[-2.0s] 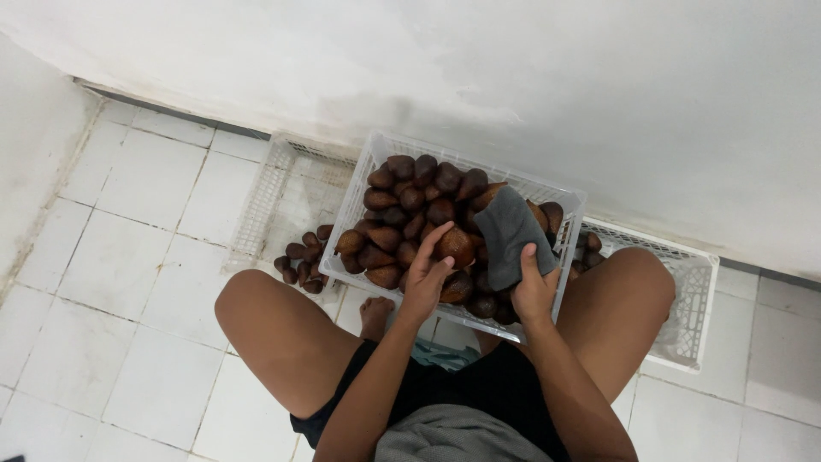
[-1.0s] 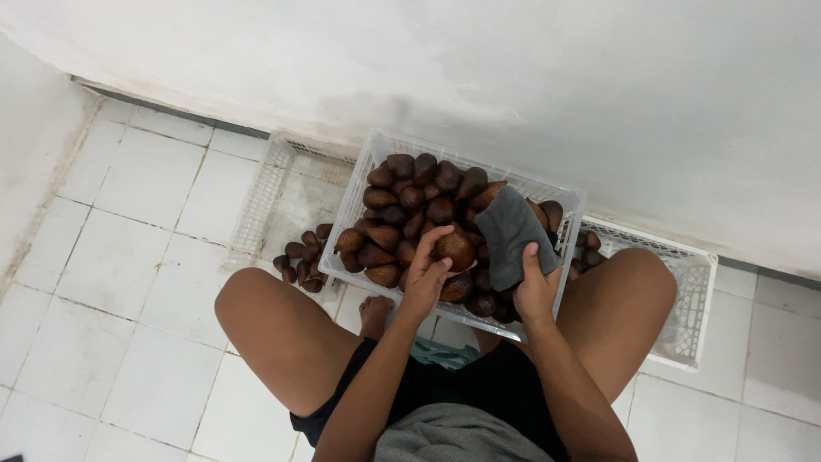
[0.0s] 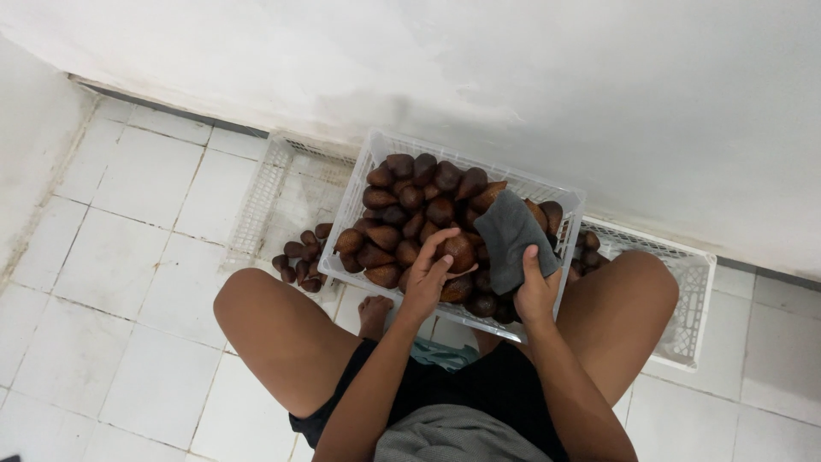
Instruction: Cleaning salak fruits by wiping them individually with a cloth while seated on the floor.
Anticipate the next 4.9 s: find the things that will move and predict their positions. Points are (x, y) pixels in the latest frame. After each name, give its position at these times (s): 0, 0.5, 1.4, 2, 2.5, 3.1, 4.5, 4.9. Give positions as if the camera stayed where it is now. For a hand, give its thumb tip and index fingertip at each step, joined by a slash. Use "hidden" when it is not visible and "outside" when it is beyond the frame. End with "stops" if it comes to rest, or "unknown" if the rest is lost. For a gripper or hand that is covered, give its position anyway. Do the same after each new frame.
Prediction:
grey cloth: (513, 239) (513, 238) (512, 238) (511, 238) (513, 238) (510, 240) (520, 245) (469, 252)
brown salak fruit: (455, 253) (454, 251) (454, 251) (454, 251) (454, 252) (457, 256) (469, 271) (457, 271)
left hand: (449, 254)/(455, 230) (446, 253)/(451, 225) (448, 256)/(447, 228) (452, 260)/(451, 230) (453, 263)/(449, 233) (458, 262)/(463, 235) (469, 280)/(459, 237) (466, 269)/(457, 237)
right hand: (534, 241)/(513, 247) (534, 241)/(513, 244) (534, 241)/(512, 250) (533, 239)/(512, 250) (534, 241)/(514, 249) (532, 242)/(510, 252) (517, 246)/(539, 233) (460, 269)/(473, 234)

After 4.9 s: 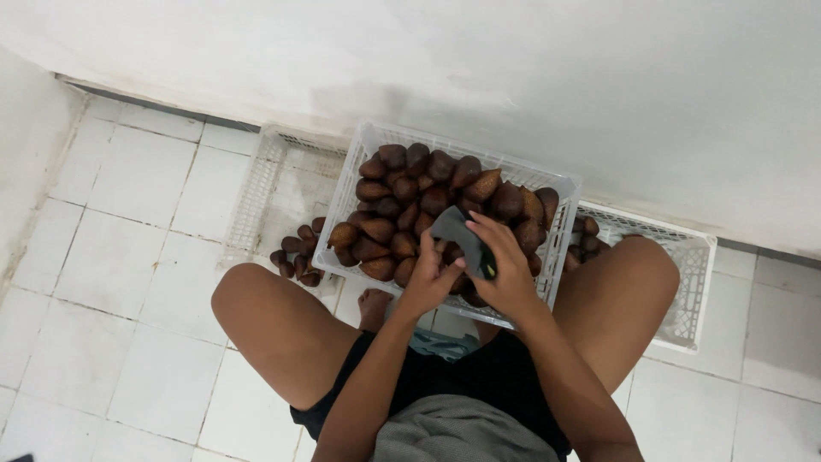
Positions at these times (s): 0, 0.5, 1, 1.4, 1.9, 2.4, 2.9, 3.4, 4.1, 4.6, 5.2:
grey cloth: (463, 239) (508, 227) (458, 230) (525, 221) (478, 228) (449, 256) (509, 234) (486, 232) (495, 231) (464, 233) (512, 219)
brown salak fruit: (453, 258) (449, 238) (447, 251) (436, 237) (463, 253) (455, 243) (447, 234) (439, 253) (428, 256) (444, 261) (485, 243)
left hand: (462, 256)/(452, 224) (447, 244)/(437, 218) (460, 253)/(452, 220) (423, 235)/(430, 211) (451, 230)/(462, 238) (432, 220)/(451, 219) (418, 207)/(446, 207) (422, 222)/(440, 231) (423, 235)/(432, 212) (453, 250)/(423, 196) (499, 254)/(469, 231)
right hand: (455, 256)/(466, 220) (512, 227)/(519, 234) (456, 249)/(470, 208) (540, 237)/(549, 235) (471, 225)/(484, 228) (434, 294)/(458, 237) (535, 241)/(531, 227) (515, 201)/(484, 197) (525, 243)/(516, 220) (488, 228)/(475, 213) (550, 221)/(516, 204)

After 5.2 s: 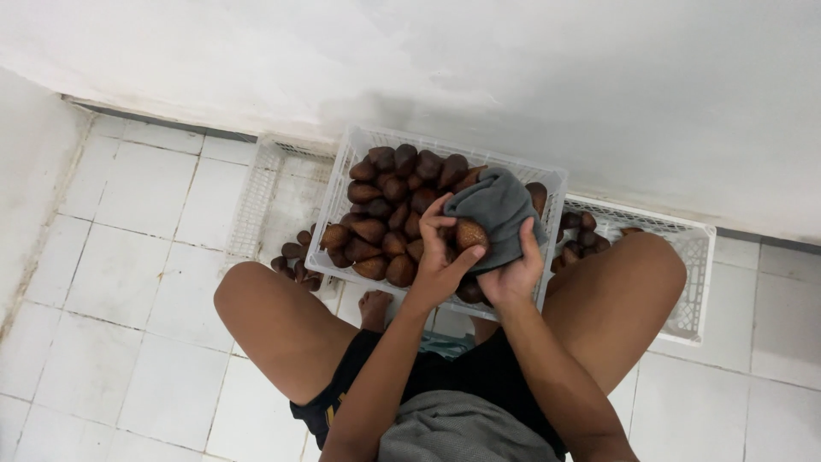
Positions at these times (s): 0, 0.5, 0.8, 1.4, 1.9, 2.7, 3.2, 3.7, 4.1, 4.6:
left hand: (483, 249)/(453, 228) (472, 239)/(461, 217) (452, 233)/(455, 215) (440, 228)/(451, 208) (438, 237)/(447, 214) (447, 249)/(447, 216) (445, 250)/(446, 218) (456, 251)/(450, 218) stops

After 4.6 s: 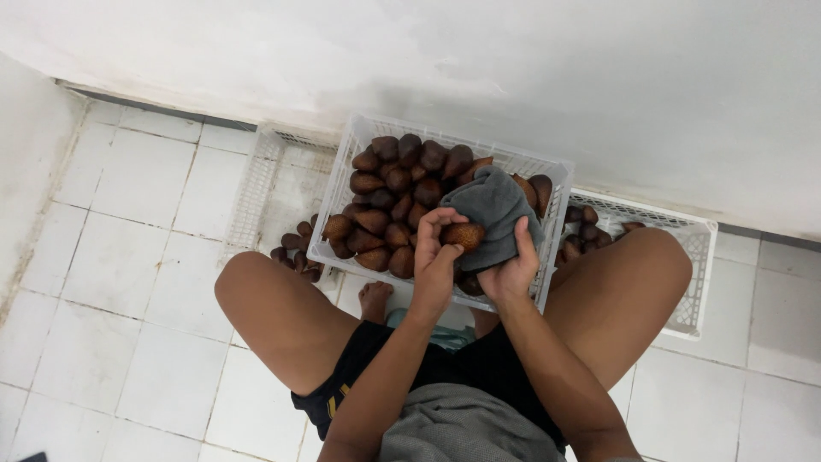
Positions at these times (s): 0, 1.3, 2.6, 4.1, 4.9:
grey cloth: (491, 213) (517, 222) (483, 221) (434, 252) (443, 223)
brown salak fruit: (460, 236) (445, 237) (440, 243) hidden (426, 254)
left hand: (461, 245)/(454, 213) (424, 220)/(448, 213) (412, 214)/(444, 224) (425, 213)/(442, 211) (396, 213)/(431, 220)
right hand: (528, 217)/(502, 199) (530, 236)/(530, 204) (511, 192)/(477, 198) (425, 285)/(437, 235) (425, 222)/(450, 225)

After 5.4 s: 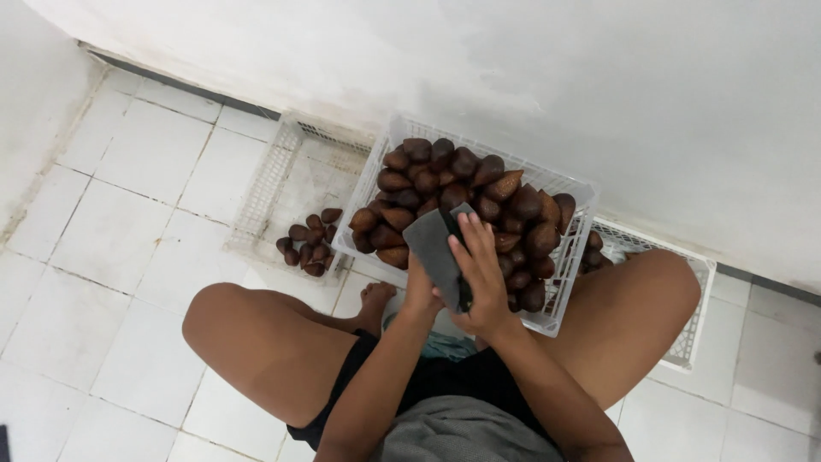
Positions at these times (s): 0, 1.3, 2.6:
grey cloth: (439, 254) (277, 222) hidden
left hand: (438, 221)/(454, 218) (235, 186)/(233, 189) (245, 176)/(232, 175)
right hand: (428, 285)/(450, 234) (253, 204)/(262, 211) (280, 229)/(306, 232)

